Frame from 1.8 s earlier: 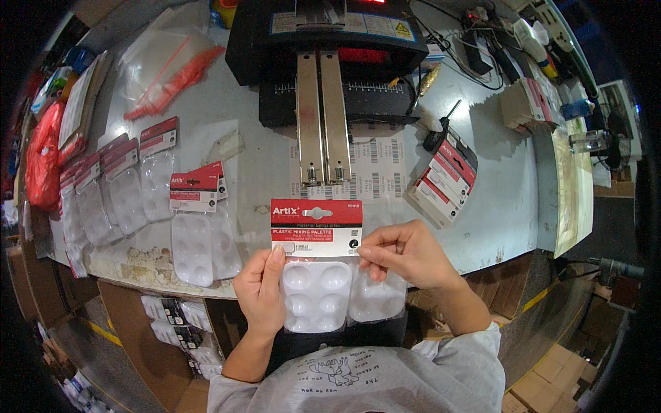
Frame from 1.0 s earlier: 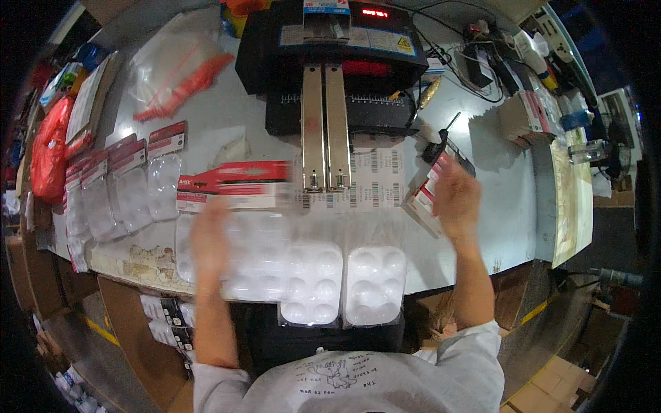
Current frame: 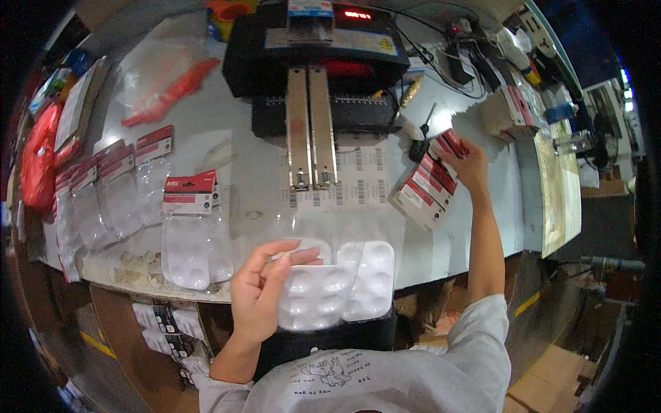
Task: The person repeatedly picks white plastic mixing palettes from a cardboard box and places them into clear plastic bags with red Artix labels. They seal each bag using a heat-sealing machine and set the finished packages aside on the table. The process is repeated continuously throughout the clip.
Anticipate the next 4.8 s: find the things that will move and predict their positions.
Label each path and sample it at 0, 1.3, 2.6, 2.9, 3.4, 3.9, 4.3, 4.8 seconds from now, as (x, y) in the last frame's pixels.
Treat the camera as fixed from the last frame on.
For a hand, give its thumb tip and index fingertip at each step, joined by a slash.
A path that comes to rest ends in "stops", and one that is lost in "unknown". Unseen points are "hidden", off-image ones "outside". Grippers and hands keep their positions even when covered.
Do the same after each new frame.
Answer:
white palette in clear bag: (313, 295) (304, 288) (224, 233) stops
white palette in clear bag: (310, 251) hidden (353, 288) (333, 293) (304, 294) (308, 250) (300, 249) (171, 237)
red Artix header card: (448, 148) (302, 219) (210, 181) stops
red Artix header card: hidden (436, 165) (464, 159) (355, 240) (317, 237) (301, 188) (296, 182) (160, 186)
left hand: (282, 260)/(292, 249) (270, 236)/(273, 248) (331, 259)/(330, 262) (323, 273)/(327, 267) (282, 256)/(288, 261) (270, 206)/(273, 216) (246, 200)/(247, 200) (281, 244)/(267, 240)
right hand: (440, 153)/(452, 142) (346, 237)/(343, 250) (443, 164)/(458, 158) (353, 249)/(358, 236) (357, 243)/(361, 236) (344, 206)/(341, 214) (366, 184)/(369, 183) (413, 192)/(444, 157)

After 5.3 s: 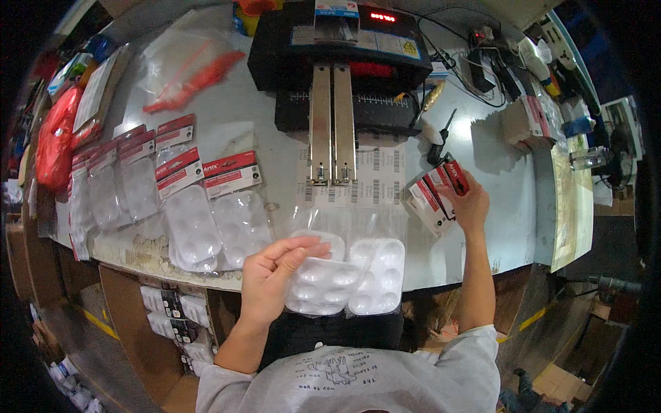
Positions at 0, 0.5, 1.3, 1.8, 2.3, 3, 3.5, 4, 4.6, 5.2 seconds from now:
white palette in clear bag: (322, 285) (327, 300) (317, 284) (319, 238) (211, 219) stops
white palette in clear bag: hidden hidden hidden (312, 293) (312, 293) (325, 299) (311, 283) (323, 244) (220, 235) (262, 216)
white palette in clear bag: hidden hidden hidden hidden hidden hidden hidden (311, 296) (311, 296) (307, 268)
red Artix header card: (450, 181) (355, 240) (325, 220) (316, 171) (200, 166) stops
red Artix header card: hidden hidden hidden hidden (441, 184) (348, 242) (323, 225) (320, 176) (205, 179) (262, 163)
left hand: (302, 249)/(312, 242) (315, 261)/(322, 259) (282, 241)/(290, 244) (288, 193)/(290, 204) (239, 217)/(219, 207) (312, 261)/(314, 261) (282, 242)/(288, 244) (291, 196)/(292, 206) (199, 190)/(184, 186) (270, 232)/(273, 234)
right hand: (436, 187)/(456, 167) (353, 257)/(362, 237) (365, 251)/(361, 258) (355, 194)/(352, 200) (425, 206)/(460, 167) (346, 254)/(356, 235) (357, 244)/(362, 243) (357, 198)/(353, 208) (437, 187)/(466, 163) (443, 191)/(461, 175)

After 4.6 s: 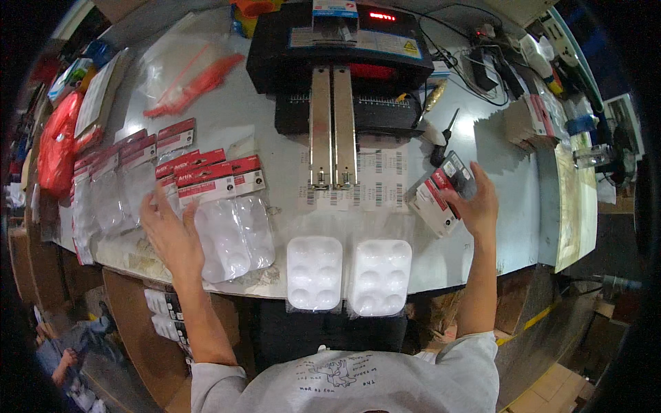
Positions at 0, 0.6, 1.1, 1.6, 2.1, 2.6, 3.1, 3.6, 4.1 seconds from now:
white palette in clear bag: (222, 240) (263, 221) stops
white palette in clear bag: (314, 273) (309, 272) (324, 296) (327, 294) (328, 299) (328, 295) (342, 298) (321, 280) (326, 261)
red Artix header card: (206, 184) (264, 167) stops
red Artix header card: (446, 186) (452, 184) (356, 243) (377, 223) (360, 242) (356, 246) (359, 256) (324, 223) (326, 192)
left hand: (200, 195)/(185, 191) (271, 237)/(275, 238) (303, 255)/(307, 249) (311, 256)/(321, 250) (320, 266)/(328, 260) (319, 265)/(322, 260) (322, 267)/(323, 268) (291, 240)/(299, 247) (294, 208)/(295, 211)
right hand: (440, 188)/(469, 164) (446, 192)/(465, 175) (351, 260)/(360, 236) (374, 237)/(390, 187) (374, 235)/(369, 213) (373, 236)/(364, 217) (370, 239)/(360, 230) (367, 242)/(362, 246) (365, 207)/(362, 217)

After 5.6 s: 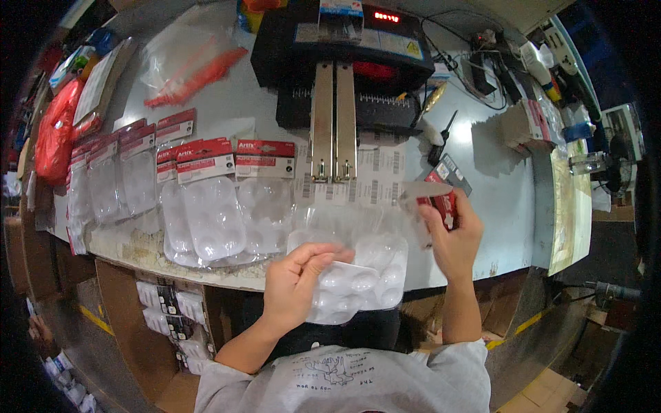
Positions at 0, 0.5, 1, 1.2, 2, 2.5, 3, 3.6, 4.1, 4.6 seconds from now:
white palette in clear bag: (339, 292) (340, 287) (344, 285) (330, 276) (322, 228) (252, 219) stops
white palette in clear bag: hidden hidden hidden hidden (310, 289) (310, 289) (360, 275) (334, 286) (340, 291) (325, 283)
red Artix header card: (434, 204) (360, 236) (357, 246) (342, 227) (319, 169) (215, 174) stops
red Artix header card: hidden hidden hidden hidden hidden (435, 191) (429, 201) (362, 241) (360, 244) (334, 219)
left hand: (328, 254)/(337, 249) (330, 261)/(331, 257) (332, 262)/(331, 260) (302, 247)/(307, 248) (289, 189)/(292, 198) (318, 228)/(297, 215) (336, 239)/(342, 238) (322, 255)/(326, 247) (329, 256)/(332, 256) (293, 236)/(304, 242)
right hand: (416, 206)/(433, 190) (350, 246)/(377, 221) (349, 250)/(368, 241) (371, 223)/(378, 220) (359, 190)/(352, 197) (422, 207)/(456, 169) (409, 221)/(442, 189) (361, 234)/(368, 223) (357, 241)/(367, 228) (370, 244)/(366, 251)

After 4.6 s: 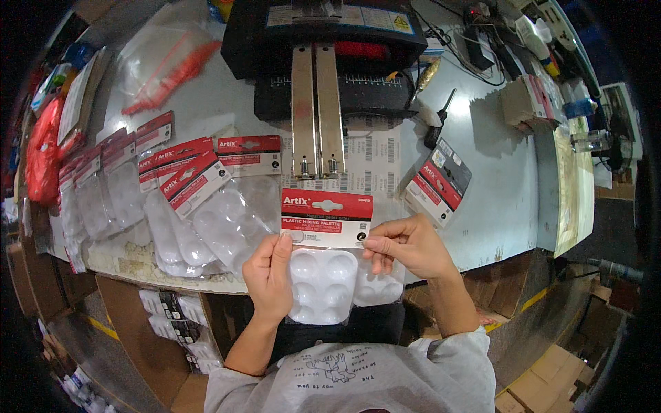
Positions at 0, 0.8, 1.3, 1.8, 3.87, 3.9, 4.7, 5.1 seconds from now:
white palette in clear bag: (321, 286) (316, 234) (204, 232) (161, 189) stops
white palette in clear bag: hidden (310, 266) (310, 266) (310, 266) (316, 270) (315, 259) (220, 233) (220, 233)
white palette in clear bag: hidden hidden hidden hidden hidden hidden (318, 266) (368, 257)
red Artix header card: (325, 218) (309, 162) (178, 175) (177, 135) stops
red Artix header card: hidden hidden (433, 180) (435, 177) (313, 199) (311, 188) (218, 174) (218, 174)
left hand: (283, 239)/(296, 243) (275, 182)/(279, 196) (184, 196)/(160, 186) (240, 231)/(226, 210) (275, 222)/(284, 227) (274, 211)/(283, 218) (310, 228)/(285, 212) (340, 228)/(332, 224)
right hand: (367, 242)/(363, 248) (354, 181)/(349, 189) (442, 168)/(455, 160) (421, 202)/(456, 154) (356, 219)/(356, 229) (354, 208)/(354, 218) (421, 187)/(451, 152) (421, 193)/(445, 162)

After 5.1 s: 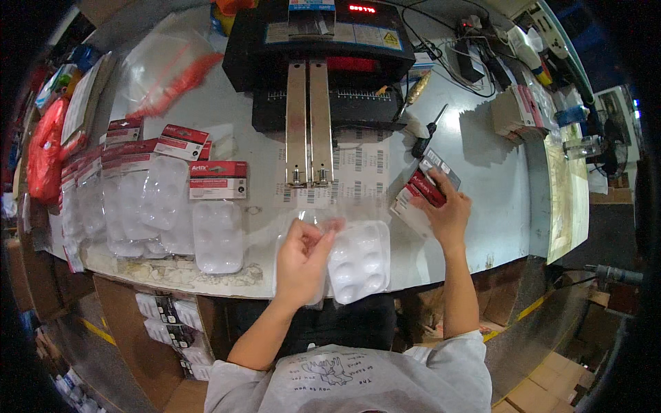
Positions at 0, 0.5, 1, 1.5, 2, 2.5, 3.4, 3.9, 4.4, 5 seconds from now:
white palette in clear bag: (357, 262) (323, 290) (305, 281) (306, 237) (203, 235) (202, 237) (202, 237) (202, 237) (202, 237) hidden
white palette in clear bag: hidden hidden hidden (298, 287) (298, 287) (357, 260) (326, 294) (313, 286) (306, 235) (197, 240)
red Artix header card: (424, 191) (338, 241) (313, 226) (297, 175) (186, 179) (195, 181) (195, 181) (195, 181) (195, 181) hidden
red Artix header card: hidden hidden hidden hidden (424, 186) (430, 179) (341, 249) (313, 225) (298, 174) (191, 181)
left hand: (331, 234)/(323, 231) (307, 262)/(313, 263) (275, 244)/(281, 247) (266, 191)/(272, 204) (191, 201)/(168, 185) (325, 232)/(314, 231) (309, 263)/(310, 264) (276, 240)/(286, 249) (284, 198)/(283, 191) (268, 230)/(262, 233)
right hand: (410, 202)/(434, 172) (335, 249)/(342, 233) (350, 244)/(352, 242) (342, 190)/(335, 200) (408, 198)/(439, 161) (415, 198)/(442, 160) (341, 257)/(348, 240) (354, 243)/(350, 250) (354, 190)/(348, 197) (413, 204)/(437, 157)

